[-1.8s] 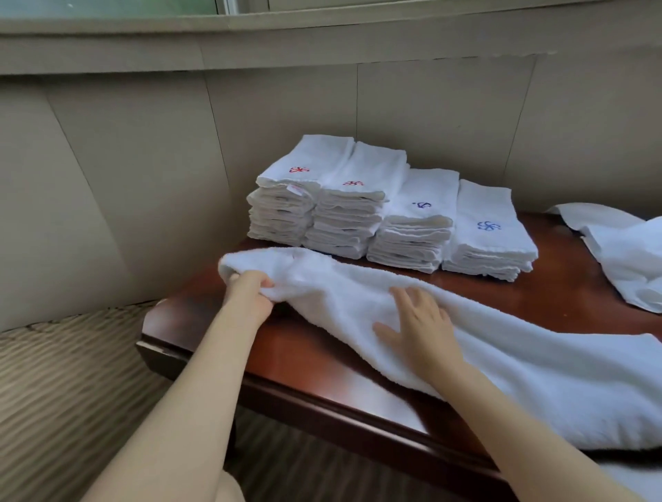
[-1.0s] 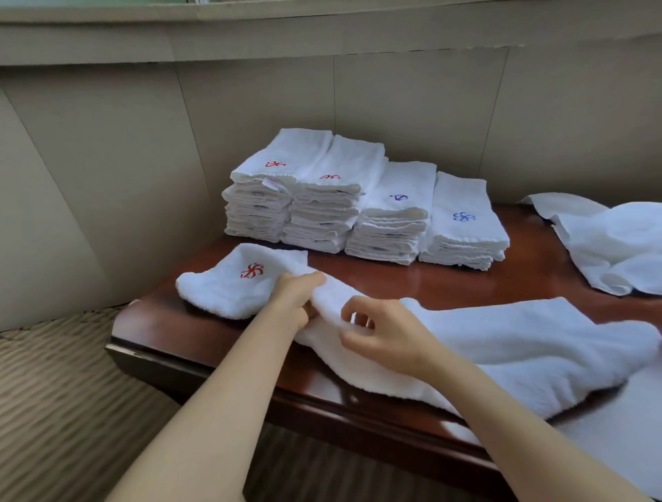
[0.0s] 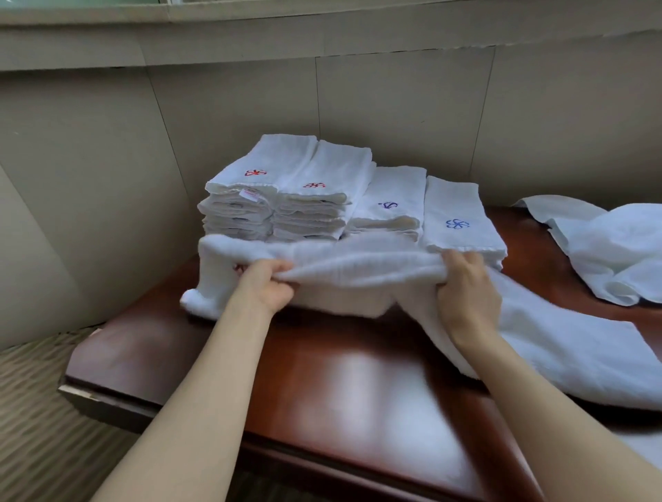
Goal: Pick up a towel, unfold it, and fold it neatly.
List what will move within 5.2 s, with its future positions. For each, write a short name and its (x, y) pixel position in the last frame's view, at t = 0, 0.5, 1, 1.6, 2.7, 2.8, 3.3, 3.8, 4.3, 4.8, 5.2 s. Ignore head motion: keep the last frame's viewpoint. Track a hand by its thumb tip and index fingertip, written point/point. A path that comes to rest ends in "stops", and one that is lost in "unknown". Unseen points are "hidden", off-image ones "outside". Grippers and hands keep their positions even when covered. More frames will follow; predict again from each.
white towel with red embroidery: (419, 290) (419, 335) (418, 350) (379, 366) (341, 370) (341, 374) (361, 353) (356, 374) (345, 379) (346, 381) (353, 378)
left hand: (296, 265)/(296, 248) (209, 306)/(183, 291) (300, 328)/(285, 289) (135, 349)/(133, 345) (113, 354)/(123, 328) (235, 342)/(249, 324) (330, 323)/(326, 303) (402, 324)/(391, 308) (501, 368)/(484, 361) (466, 324)/(453, 302) (503, 330)/(479, 303)
right hand: (455, 274)/(443, 250) (357, 375)/(377, 357) (332, 366)/(343, 361) (262, 344)/(258, 347) (262, 345)/(276, 322) (303, 340)/(309, 325) (468, 323)/(469, 297) (508, 484)/outside (581, 362)/(566, 333) (542, 347)/(549, 309) (581, 413)/(647, 439)

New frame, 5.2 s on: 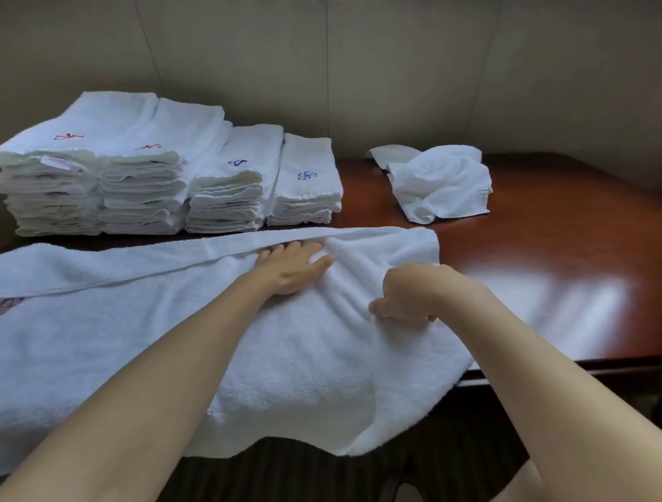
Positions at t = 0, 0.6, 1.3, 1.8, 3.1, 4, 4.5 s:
white towel with red embroidery: (197, 326) (202, 328) (216, 320) (215, 322) (214, 303) (185, 309) (208, 301)
left hand: (332, 257)/(320, 240) (346, 272)/(334, 246) (319, 252)/(316, 230) (320, 253)/(313, 231) (14, 268)/(18, 262) outside outside
right hand: (372, 302)/(405, 306) (375, 262)/(368, 256) (390, 255)/(388, 233) (378, 248)/(381, 239) (49, 264)/(29, 247) outside (17, 261)/(14, 228)

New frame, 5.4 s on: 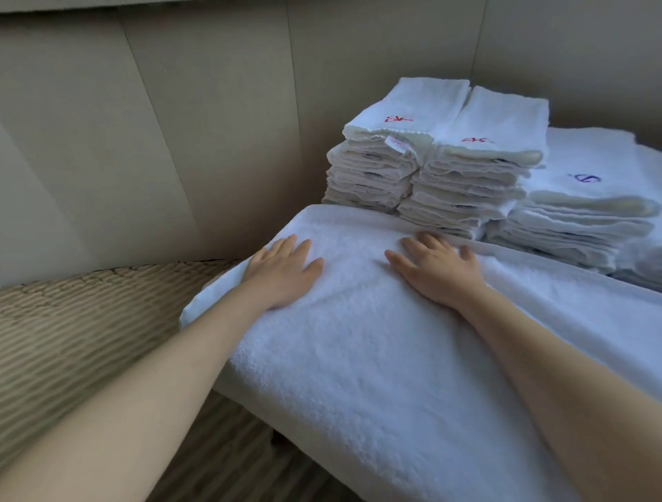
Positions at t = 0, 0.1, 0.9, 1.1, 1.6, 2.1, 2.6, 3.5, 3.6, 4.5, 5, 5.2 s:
white towel with red embroidery: (486, 362) (481, 370) (504, 394) (499, 393) (503, 388) (529, 407) (543, 368) (583, 428) (589, 429) (617, 439) (622, 458) (620, 443)
left hand: (319, 258)/(308, 235) (329, 256)/(314, 235) outside outside outside (603, 274)/(592, 265) (585, 229)/(599, 234) outside (590, 303)/(569, 283) (350, 241)/(344, 227) (311, 265)/(282, 273) (323, 248)/(293, 263)
right hand: (389, 252)/(400, 243) (392, 255)/(399, 245) outside outside outside outside outside outside outside (484, 307)/(478, 307) (448, 321)/(474, 352) (468, 305)/(496, 345)

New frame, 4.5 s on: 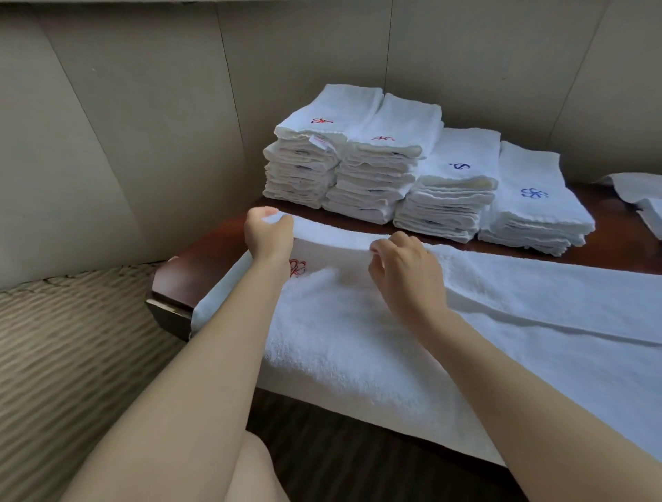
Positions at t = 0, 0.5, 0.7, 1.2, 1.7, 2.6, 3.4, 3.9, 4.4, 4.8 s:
white towel with red embroidery: (465, 336) (465, 345) (465, 338) (458, 333) (447, 330) (436, 333) (438, 332) (426, 327) (447, 335) (464, 341)
left hand: (283, 221)/(278, 210) (252, 243)/(228, 252) (262, 229)/(238, 244) (251, 212)/(239, 219) (327, 257)/(316, 237) (571, 316)/(562, 313) (609, 293)/(589, 308) (611, 306)/(602, 276) (487, 290)/(471, 261) (338, 272)/(318, 250)
right hand: (383, 261)/(380, 261) (354, 270)/(373, 290) (368, 258)/(385, 282) (343, 265)/(355, 252) (361, 261)/(369, 248) outside outside outside (557, 280)/(541, 273) (388, 278)/(382, 271)

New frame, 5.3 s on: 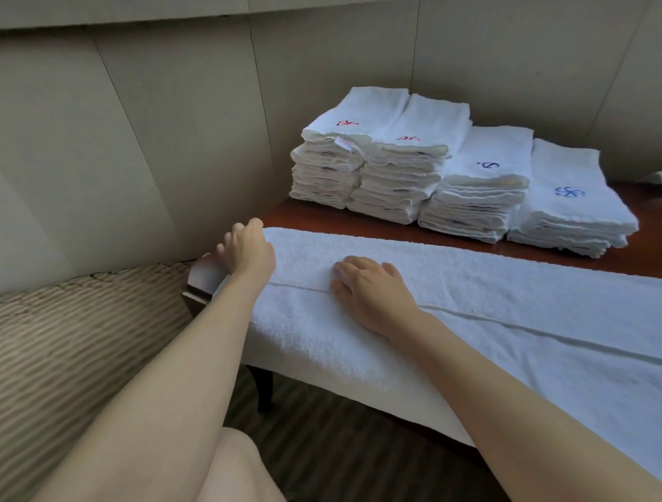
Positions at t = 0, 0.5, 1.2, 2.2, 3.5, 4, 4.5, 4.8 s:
white towel with red embroidery: (476, 336) (476, 337) (465, 333) (496, 341) (486, 340) (500, 347) stops
left hand: (258, 242)/(256, 231) (253, 243)/(252, 231) (555, 288)/(550, 255) (538, 329)/(517, 311) (492, 311)/(490, 286) (331, 259)/(318, 243) (243, 269)/(221, 270) (221, 290)/(213, 288)
right hand: (335, 276)/(341, 283) (332, 280)/(334, 261) (621, 304)/(625, 287) (538, 327)/(524, 305) (576, 322)/(565, 310) (389, 325)/(373, 298) (293, 389)/(262, 324) (313, 375)/(261, 321)

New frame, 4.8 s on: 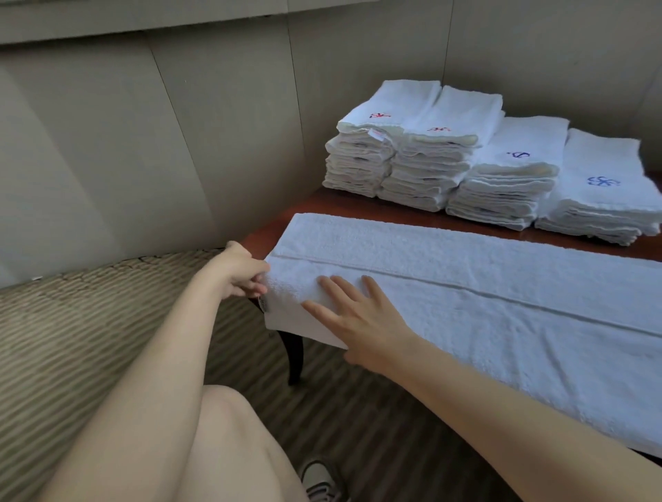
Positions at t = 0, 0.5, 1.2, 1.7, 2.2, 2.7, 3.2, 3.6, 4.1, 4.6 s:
white towel with red embroidery: (522, 319) (526, 319) (512, 279) (493, 263) (502, 269) (505, 268) (503, 266) (494, 266) (493, 266) (501, 266)
left hand: (266, 265)/(258, 263) (281, 245)/(273, 250) (293, 212)/(306, 212) (309, 211)/(307, 204) (322, 211)/(320, 196) (463, 244)/(467, 239) (521, 230)/(530, 225) (519, 238)/(520, 239) (534, 244)/(539, 237) outside/(642, 256)
right hand: (346, 340)/(302, 290) (338, 288)/(334, 289) (422, 248)/(419, 225) (428, 205)/(424, 204) (428, 234)/(421, 223) (587, 286)/(569, 262) outside outside outside outside

